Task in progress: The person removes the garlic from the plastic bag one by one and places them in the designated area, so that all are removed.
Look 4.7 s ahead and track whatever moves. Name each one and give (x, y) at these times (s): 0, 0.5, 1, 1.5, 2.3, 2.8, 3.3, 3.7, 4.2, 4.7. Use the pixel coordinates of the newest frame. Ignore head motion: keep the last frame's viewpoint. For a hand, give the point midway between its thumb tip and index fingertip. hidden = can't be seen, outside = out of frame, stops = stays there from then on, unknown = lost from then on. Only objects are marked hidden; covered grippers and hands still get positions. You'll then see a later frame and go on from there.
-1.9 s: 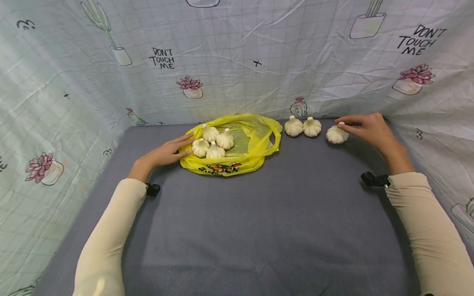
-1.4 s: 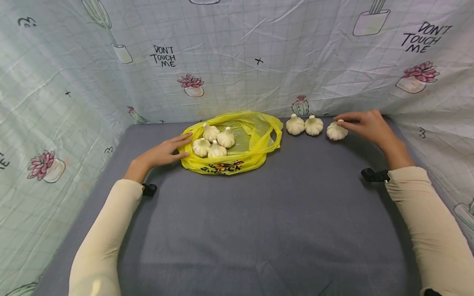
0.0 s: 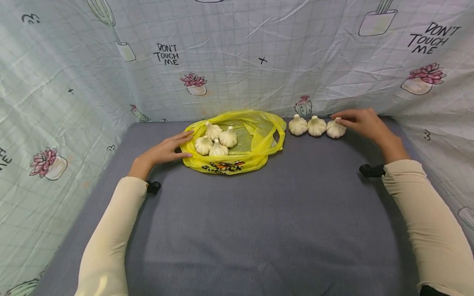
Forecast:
right hand: (335, 120) (335, 118) (326, 110) (286, 115) (231, 124) (229, 128) (229, 130) (226, 130) stops

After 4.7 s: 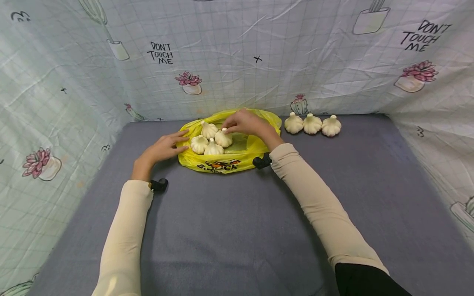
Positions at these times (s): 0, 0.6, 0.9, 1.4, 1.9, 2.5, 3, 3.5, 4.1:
white garlic bulb: (223, 138) (232, 132) (239, 130) (243, 127) (252, 128) (257, 126) (258, 123) (264, 125) (278, 129)
right hand: (221, 132) (229, 127) (236, 125) (243, 122) (251, 122) (257, 120) (261, 117) (266, 119) (280, 121)

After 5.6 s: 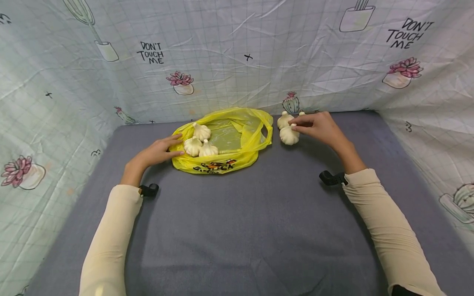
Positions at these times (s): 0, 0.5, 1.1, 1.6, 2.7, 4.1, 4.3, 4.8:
right hand: (291, 126) (290, 127) (288, 128) (289, 129) (289, 128) (263, 121) (254, 123) (237, 132)

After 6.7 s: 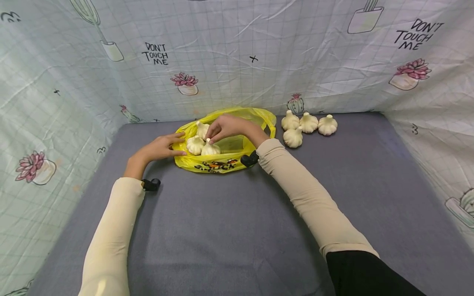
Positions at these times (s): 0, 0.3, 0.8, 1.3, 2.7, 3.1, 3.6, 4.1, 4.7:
white garlic bulb: (210, 149) (210, 149) (211, 149) (212, 149) (231, 146) (235, 146) (242, 144) (250, 144) (260, 139)
right hand: (206, 143) (206, 142) (205, 144) (206, 143) (228, 141) (233, 142) (241, 139) (249, 138) (261, 135)

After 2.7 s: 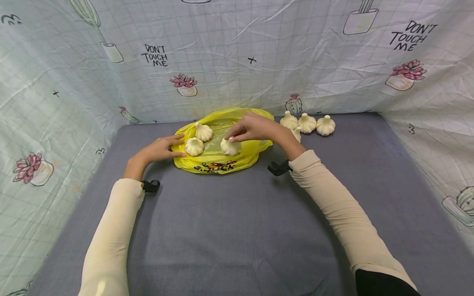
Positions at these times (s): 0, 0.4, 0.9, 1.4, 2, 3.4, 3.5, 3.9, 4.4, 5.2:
white garlic bulb: (230, 146) (234, 147) (241, 144) (249, 144) (259, 139) (278, 136) (279, 136) (282, 135) (286, 134) (296, 133)
right hand: (227, 142) (232, 142) (239, 139) (248, 138) (260, 135) (281, 130) (282, 130) (285, 129) (290, 128) (301, 127)

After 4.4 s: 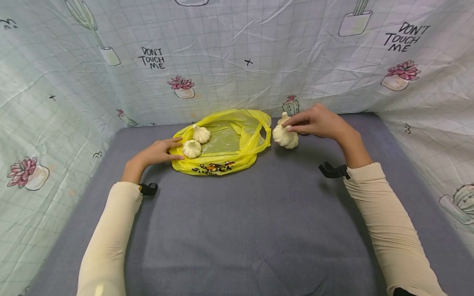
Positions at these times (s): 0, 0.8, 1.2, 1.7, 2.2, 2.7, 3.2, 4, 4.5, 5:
white garlic bulb: (283, 135) (293, 133) (299, 132) (305, 131) (312, 132) (312, 135) (310, 137) (310, 139) stops
right hand: (287, 129) (298, 127) (303, 127) (312, 126) (319, 125) (316, 127) (314, 129) (313, 131) stops

